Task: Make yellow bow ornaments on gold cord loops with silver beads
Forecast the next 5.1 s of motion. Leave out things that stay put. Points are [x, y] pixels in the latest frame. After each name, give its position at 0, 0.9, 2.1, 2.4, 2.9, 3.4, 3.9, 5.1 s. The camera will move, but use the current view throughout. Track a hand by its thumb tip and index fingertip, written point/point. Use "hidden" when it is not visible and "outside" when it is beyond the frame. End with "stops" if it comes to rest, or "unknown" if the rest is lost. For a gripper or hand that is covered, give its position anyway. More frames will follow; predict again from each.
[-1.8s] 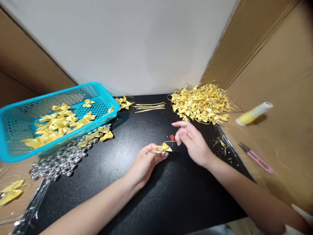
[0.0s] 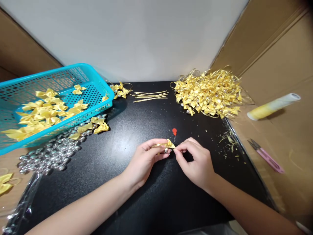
yellow bow ornament with gold loop and silver bead: [168, 146] [170, 148] [170, 154] [168, 152] [168, 150] [168, 150] [169, 150] [171, 156]
left hand: [168, 147]/[168, 143] [171, 150]/[171, 145] [172, 156]/[174, 152] [170, 154]/[171, 149] [169, 153]/[171, 148] [169, 151]/[170, 147] [170, 152]/[171, 148] [172, 159]/[167, 158]
right hand: [178, 148]/[176, 155] [177, 149]/[177, 156] [173, 150]/[175, 155] [175, 148]/[176, 153] [177, 148]/[177, 155] [177, 149]/[178, 156] [176, 151]/[177, 158] [172, 154]/[172, 156]

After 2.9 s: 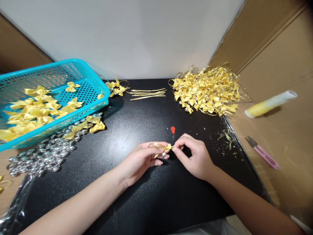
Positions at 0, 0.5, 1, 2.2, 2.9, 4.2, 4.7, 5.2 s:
yellow bow ornament with gold loop and silver bead: [166, 149] [166, 148] [168, 149] [170, 155] [168, 153] [164, 144] stops
sewing needle with yellow thread: [173, 148] [173, 148] hidden hidden hidden [173, 157] [172, 155] [172, 147]
left hand: [168, 151]/[169, 147] [167, 150]/[169, 145] [168, 151]/[169, 147] [171, 158]/[166, 157] [170, 155]/[165, 155] [165, 147]/[165, 144] [165, 148]/[165, 148] [166, 147]/[165, 147]
right hand: [175, 147]/[176, 153] [176, 147]/[176, 154] [175, 149]/[176, 157] [170, 153]/[171, 155] [170, 149]/[170, 151] [177, 155]/[174, 160] [175, 153]/[172, 157] [176, 147]/[175, 150]

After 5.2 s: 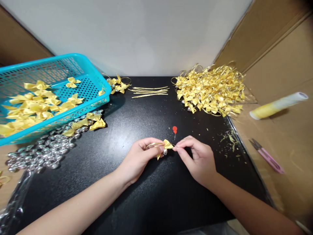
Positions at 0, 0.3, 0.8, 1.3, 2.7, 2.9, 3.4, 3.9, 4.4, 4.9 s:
left hand: [167, 147]/[167, 147] [169, 149]/[169, 148] [168, 149]/[168, 148] [169, 149]/[168, 149] [170, 153]/[164, 154] [170, 153]/[165, 153] [169, 152]/[166, 153] [169, 152]/[164, 154] [169, 152]/[160, 152] [169, 153]/[160, 152]
right hand: [178, 148]/[177, 151] [177, 148]/[175, 151] [177, 148]/[175, 152] [175, 149]/[173, 153] [173, 149]/[173, 154] [172, 149]/[172, 153] [172, 149]/[172, 152] [172, 148]/[173, 153] [176, 148]/[175, 154] [176, 148]/[174, 156]

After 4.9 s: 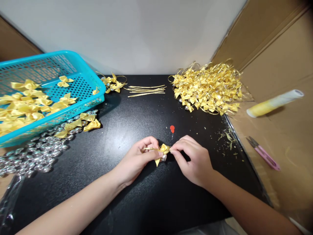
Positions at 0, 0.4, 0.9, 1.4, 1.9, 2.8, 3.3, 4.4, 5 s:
yellow bow ornament with gold loop and silver bead: [163, 151] [163, 151] [164, 151] [163, 149] [165, 149] [165, 149] [165, 146] [164, 143] [167, 145]
sewing needle with yellow thread: hidden hidden hidden hidden [167, 156] [199, 174] [226, 163] [169, 152] [170, 150]
left hand: [166, 153]/[157, 152] [167, 154]/[157, 152] [168, 153]/[157, 152] [167, 152]/[155, 150] [168, 150]/[154, 150] [170, 151]/[160, 147] [167, 150]/[168, 145] stops
right hand: [173, 148]/[172, 156] [172, 148]/[171, 156] [173, 148]/[170, 155] [170, 148]/[169, 152] [171, 151]/[166, 153] [229, 184]/[224, 193] [250, 171]/[257, 177] [173, 153]/[167, 149] [174, 150]/[171, 156]

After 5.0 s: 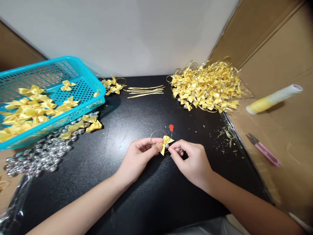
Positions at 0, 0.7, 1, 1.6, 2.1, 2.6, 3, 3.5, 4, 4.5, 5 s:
left hand: [164, 146]/[166, 142] [165, 148]/[165, 141] [165, 149]/[165, 142] [164, 145]/[161, 144] [165, 147]/[158, 144] [162, 143]/[160, 144] [163, 144]/[161, 144] [164, 145]/[160, 146] stops

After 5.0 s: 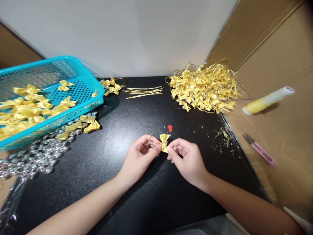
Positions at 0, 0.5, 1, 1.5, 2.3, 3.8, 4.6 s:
yellow bow ornament with gold loop and silver bead: [164, 142] [163, 143] [164, 142] [164, 143] [164, 143] [155, 134] [162, 147]
left hand: [164, 146]/[160, 147] [166, 148]/[160, 148] [165, 147]/[160, 149] [164, 147]/[161, 150] [163, 147]/[162, 151] [156, 139]/[147, 137] [159, 150]/[156, 147]
right hand: [167, 149]/[168, 154] [167, 149]/[168, 154] [168, 150]/[168, 155] [167, 150]/[168, 155] [166, 151]/[168, 155] [180, 145]/[176, 146] [166, 145]/[165, 149]

